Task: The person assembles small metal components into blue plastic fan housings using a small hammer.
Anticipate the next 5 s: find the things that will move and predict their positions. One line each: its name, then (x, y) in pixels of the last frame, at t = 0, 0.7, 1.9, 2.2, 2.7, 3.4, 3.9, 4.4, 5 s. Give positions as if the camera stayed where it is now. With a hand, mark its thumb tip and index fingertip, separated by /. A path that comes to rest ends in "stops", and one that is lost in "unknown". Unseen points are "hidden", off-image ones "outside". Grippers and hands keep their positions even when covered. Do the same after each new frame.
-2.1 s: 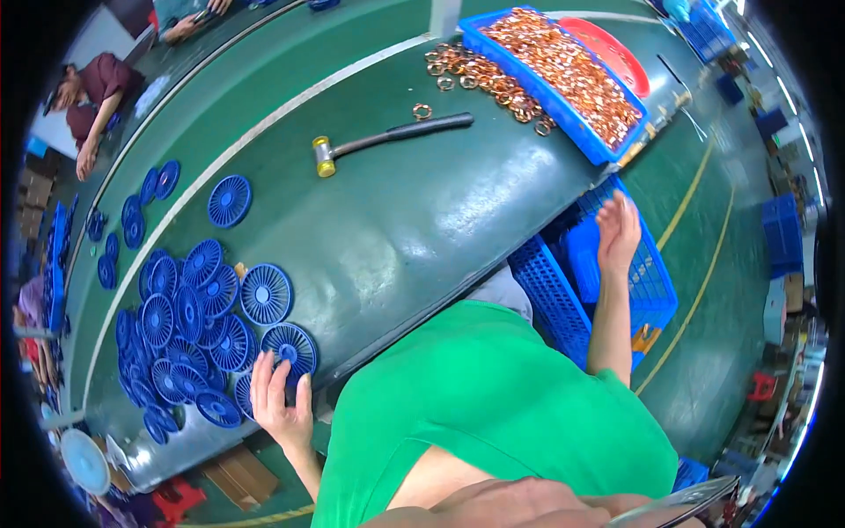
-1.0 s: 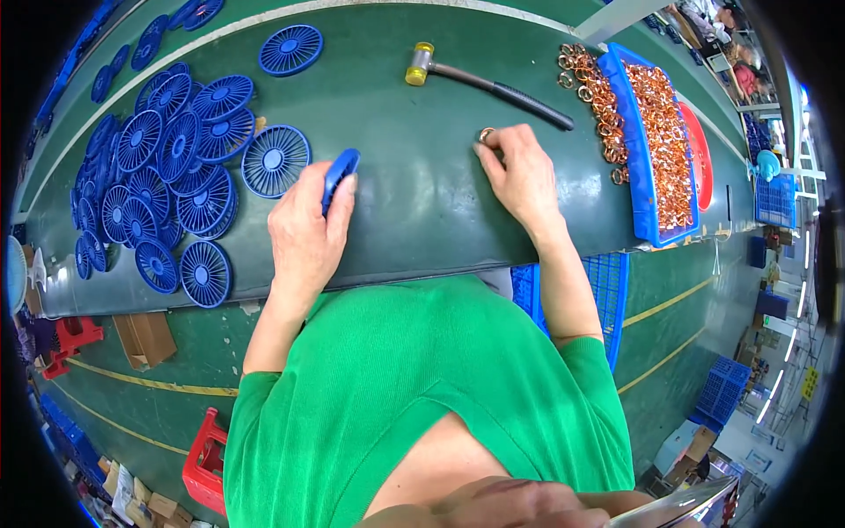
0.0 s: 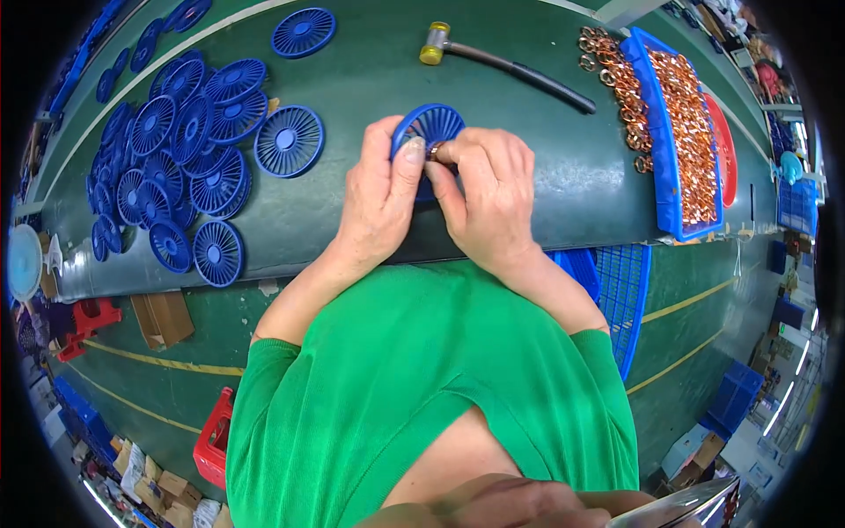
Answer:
round blue fan grille: (428, 148) (477, 174) stops
round blue fan grille: (288, 141) (288, 141) (372, 151) (392, 140) (416, 148) (421, 177) (414, 149) stops
round blue fan grille: (218, 253) (218, 253) (218, 253) (218, 253) (218, 253) (218, 253) (218, 253) (250, 257) (366, 180)
small copper ring: (643, 165) (637, 155) (567, 151) (506, 156) (423, 151) (452, 189) hidden hidden hidden
small copper ring: hidden hidden (601, 143) (601, 143) (601, 143) (601, 143) (611, 135) (599, 139) (491, 176)
left hand: (417, 145)/(411, 123) (460, 199)/(490, 177) (354, 164)/(361, 121) (387, 171)/(375, 138) (389, 153)/(397, 130) (422, 184)/(405, 126) (363, 209)/(330, 162) (268, 262)/(248, 243) (316, 171)/(330, 179)
right hand: (435, 175)/(443, 153) (625, 148)/(638, 147) (555, 163)/(567, 163) (493, 171)/(513, 169) (420, 163)/(438, 163) (449, 195)/(443, 148) (610, 125)/(614, 135) (597, 139)/(601, 144) (482, 190)/(496, 187)

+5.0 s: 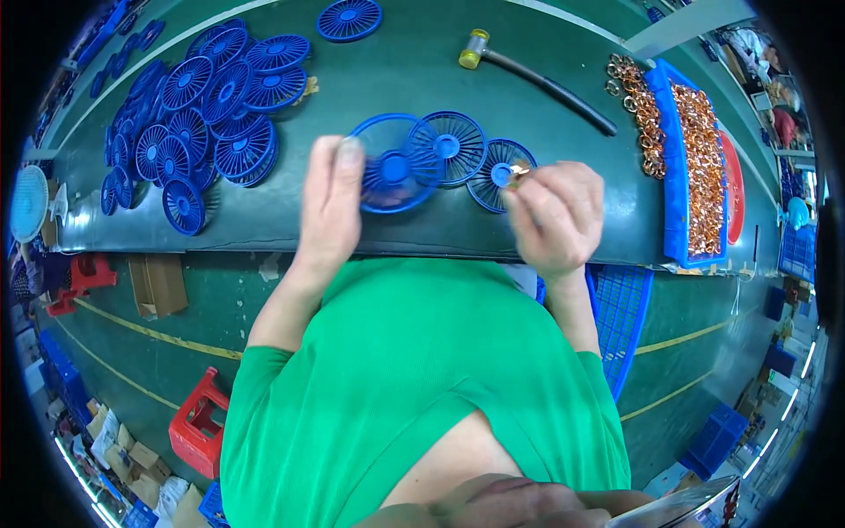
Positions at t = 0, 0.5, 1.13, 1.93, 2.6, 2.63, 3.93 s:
round blue fan grille: (393, 164) (451, 141) (398, 142) (417, 135) stops
round blue fan grille: (227, 91) (227, 91) (227, 91) (215, 112) (443, 126) (451, 131) (461, 185)
small copper ring: (516, 173) (464, 150) (409, 147) hidden hidden hidden hidden
small copper ring: hidden hidden hidden (610, 144) (504, 160) (494, 160) (462, 187)
left hand: (347, 147)/(358, 160) (433, 169)/(423, 147) (406, 160)/(399, 117) (245, 107)/(227, 88) (392, 110)/(397, 98) (407, 118)/(413, 104) (450, 174)/(458, 146)
right hand: (504, 188)/(519, 185) (455, 168)/(467, 159) (618, 145)/(625, 137) (608, 152)/(612, 152) (502, 175)/(518, 170) (491, 175)/(505, 171) (447, 210)/(463, 181)

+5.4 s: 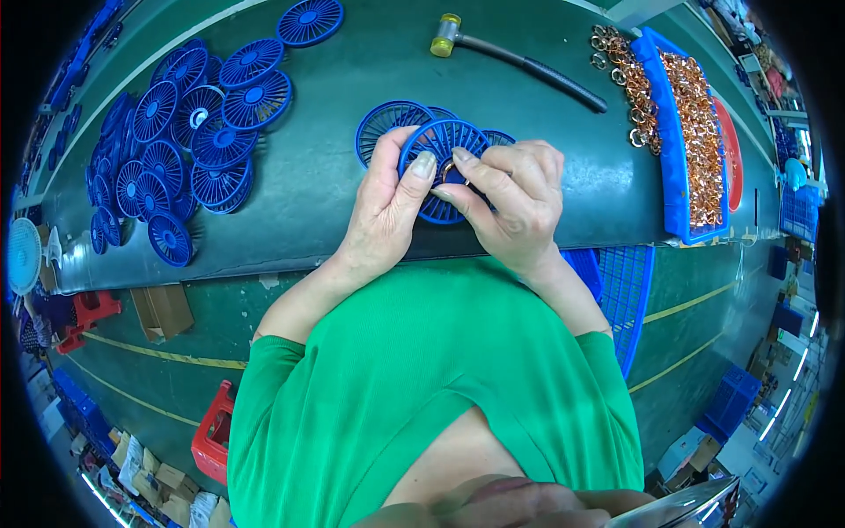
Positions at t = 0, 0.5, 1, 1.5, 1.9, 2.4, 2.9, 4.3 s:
round blue fan grille: (445, 170) (446, 178) (435, 158) (325, 150) (316, 156) stops
round blue fan grille: (310, 21) (310, 21) (310, 21) (310, 21) (313, 17) (387, 10) (506, 135) (511, 202)
small copper ring: (452, 173) (458, 190) (441, 178) hidden hidden hidden hidden hidden
small copper ring: hidden hidden hidden hidden (621, 137) (617, 142) (519, 145) (521, 217)
left hand: (429, 159)/(432, 135) (446, 184)/(434, 139) (427, 176)/(404, 130) (345, 179)/(333, 143) (331, 28)/(294, 3) (386, 26)/(375, 7) (488, 112)/(487, 110) (508, 230)/(529, 171)
right hand: (441, 197)/(461, 161) (465, 201)/(469, 149) (443, 167)/(451, 131) (627, 136)/(633, 145) (630, 128)/(631, 137) (604, 154)/(615, 149) (507, 166)/(527, 163) (525, 223)/(528, 161)

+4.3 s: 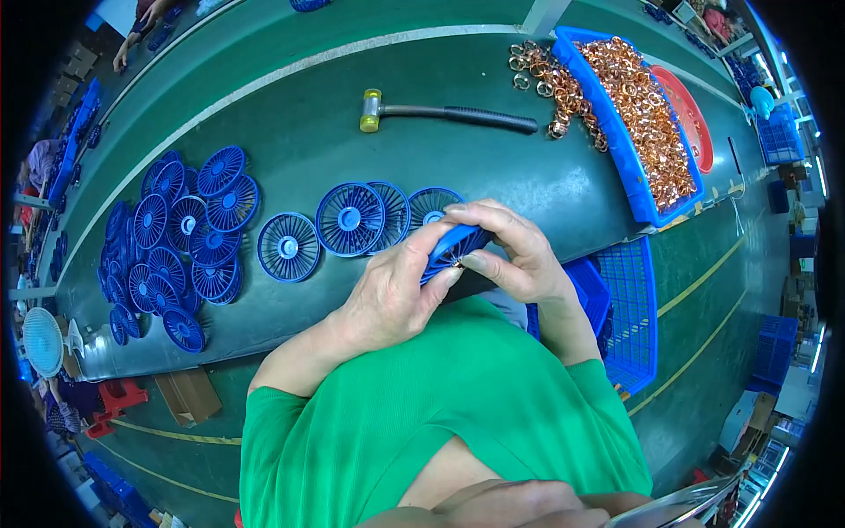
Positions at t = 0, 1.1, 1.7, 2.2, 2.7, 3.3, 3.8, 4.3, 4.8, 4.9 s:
round blue fan grille: (452, 251) (498, 192) stops
round blue fan grille: (222, 172) (211, 182) (255, 155) (396, 196) (399, 192) (378, 267) (357, 301) (407, 320) (533, 299) (555, 295)
small copper ring: hidden (562, 124) (527, 160) (437, 216) (410, 196) (392, 276) (404, 302) (414, 325) hidden hidden
left hand: (454, 276)/(451, 222) (252, 145)/(221, 134) (252, 161)/(242, 136) (368, 183)/(375, 181) (398, 216)/(380, 196) (383, 283)/(368, 228) (365, 317)/(345, 278) (406, 329)/(397, 298) (509, 318)/(534, 289) (527, 312)/(559, 288)
right hand: (466, 266)/(450, 212) (557, 129)/(559, 126) (518, 174)/(529, 168) (428, 236)/(444, 228) (407, 206)/(420, 201) (398, 277)/(377, 227) (367, 313)/(363, 262) (519, 123)/(525, 132) (462, 125)/(468, 107) (465, 124)/(474, 111)

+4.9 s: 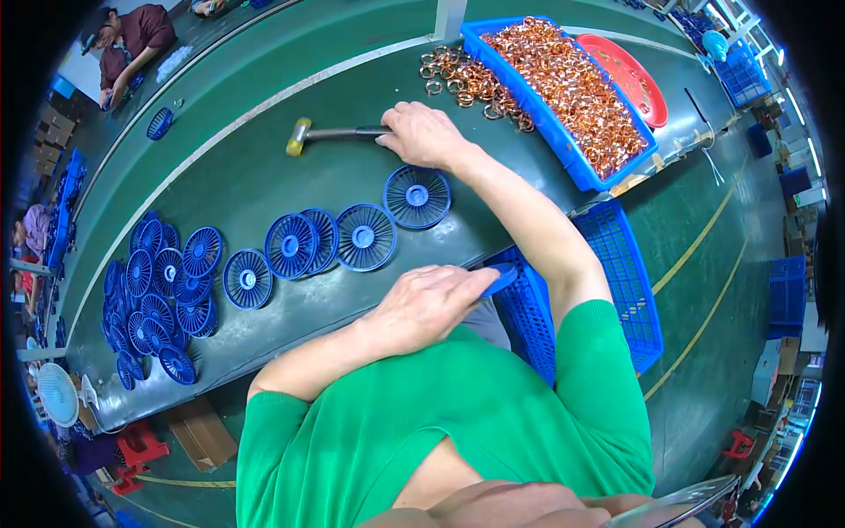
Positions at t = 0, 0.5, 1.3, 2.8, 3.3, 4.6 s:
small hammer with yellow head: (359, 132) (567, 155) (561, 183) (459, 208) (397, 250) (421, 232)
round blue fan grille: (363, 238) (363, 238) (363, 238) (364, 241) (370, 235) (385, 159)
round blue fan grille: (291, 246) (291, 246) (291, 246) (291, 246) (291, 246) (373, 227)
round blue fan grille: (488, 281) (508, 172) (507, 174) (491, 180) stops
left hand: (469, 305)/(490, 273) (503, 195)/(519, 176) (514, 197)/(482, 127) (372, 272)/(350, 179) (382, 265)/(344, 173) (401, 257)/(356, 167)
right hand: (388, 140)/(396, 126) (582, 203)/(571, 195) (590, 241)/(582, 209) (513, 249)/(502, 220) (470, 276)/(457, 246) (490, 271)/(479, 241)

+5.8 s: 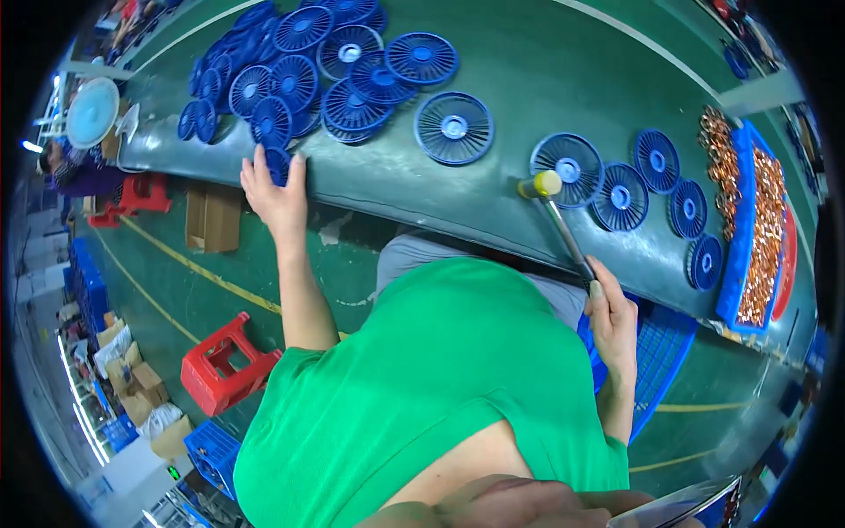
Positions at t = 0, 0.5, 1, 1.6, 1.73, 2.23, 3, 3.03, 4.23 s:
small hammer with yellow head: (568, 235) (583, 220) (595, 218) (631, 214) (690, 239) (589, 109) (683, 228) (679, 224) (691, 209)
round blue fan grille: (656, 160) (656, 160) (656, 160) (656, 160) (656, 160) (640, 96) (598, 2) stops
round blue fan grille: (566, 170) (566, 170) (566, 170) (566, 170) (566, 170) (576, 65) outside stops
round blue fan grille: (618, 197) (618, 197) (618, 197) (618, 197) (618, 197) (596, 113) outside stops
round blue fan grille: (454, 128) (454, 128) (481, 157) (476, 156) (487, 164) (561, 146) outside stops
round blue fan grille: (688, 209) (688, 209) (688, 209) (688, 209) (688, 209) (661, 119) outside stops
round blue fan grille: (705, 261) (705, 261) (705, 261) (705, 261) (705, 261) (705, 261) (689, 124) (684, 110) hidden
round blue fan grille: (275, 166) (271, 142) stops
left hand: (298, 156)/(257, 144) (379, 87)/(339, 45) (500, 196)/(494, 107) (502, 200)/(477, 98) (515, 213)/(511, 120) (573, 179)/(597, 129) (639, 162)/(669, 137) (627, 148)/(658, 120) (445, 71)/(420, 28)
right hand: (590, 289)/(589, 262) (602, 273)/(599, 252) (609, 273)/(608, 252) (623, 272)/(635, 264) (669, 278)/(681, 282) (613, 152)/(626, 145) (677, 263)/(688, 269) (675, 263)/(686, 269) (630, 178)/(640, 170)

